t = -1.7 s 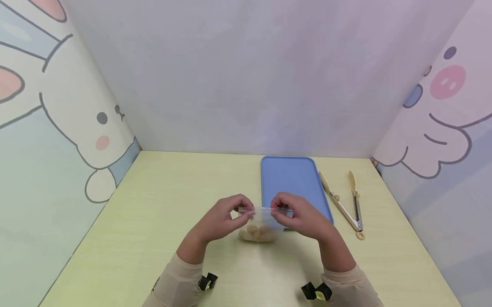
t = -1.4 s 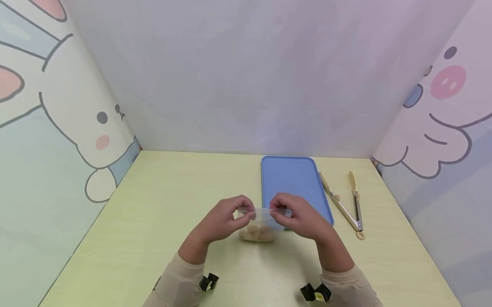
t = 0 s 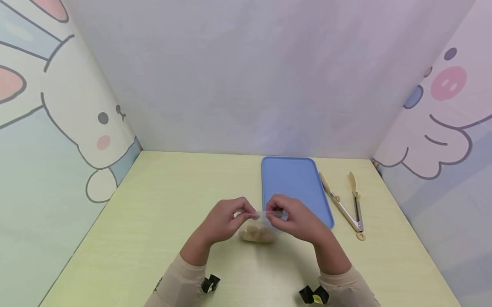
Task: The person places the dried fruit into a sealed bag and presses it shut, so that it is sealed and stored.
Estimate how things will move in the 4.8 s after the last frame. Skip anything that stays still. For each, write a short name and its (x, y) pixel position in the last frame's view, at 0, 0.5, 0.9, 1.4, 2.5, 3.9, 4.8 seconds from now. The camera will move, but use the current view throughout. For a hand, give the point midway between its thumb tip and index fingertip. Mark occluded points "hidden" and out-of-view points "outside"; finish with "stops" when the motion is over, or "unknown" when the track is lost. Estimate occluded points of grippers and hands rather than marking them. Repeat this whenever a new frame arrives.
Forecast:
clear zip bag of dried fruit: (260, 227) (260, 227) (260, 227) (260, 228) (260, 226) (258, 221) (246, 222)
left hand: (253, 218) (257, 218) (259, 219) (259, 220) (251, 217) (238, 214) (223, 197)
right hand: (269, 219) (268, 219) (267, 219) (267, 219) (275, 217) (285, 211) (266, 196)

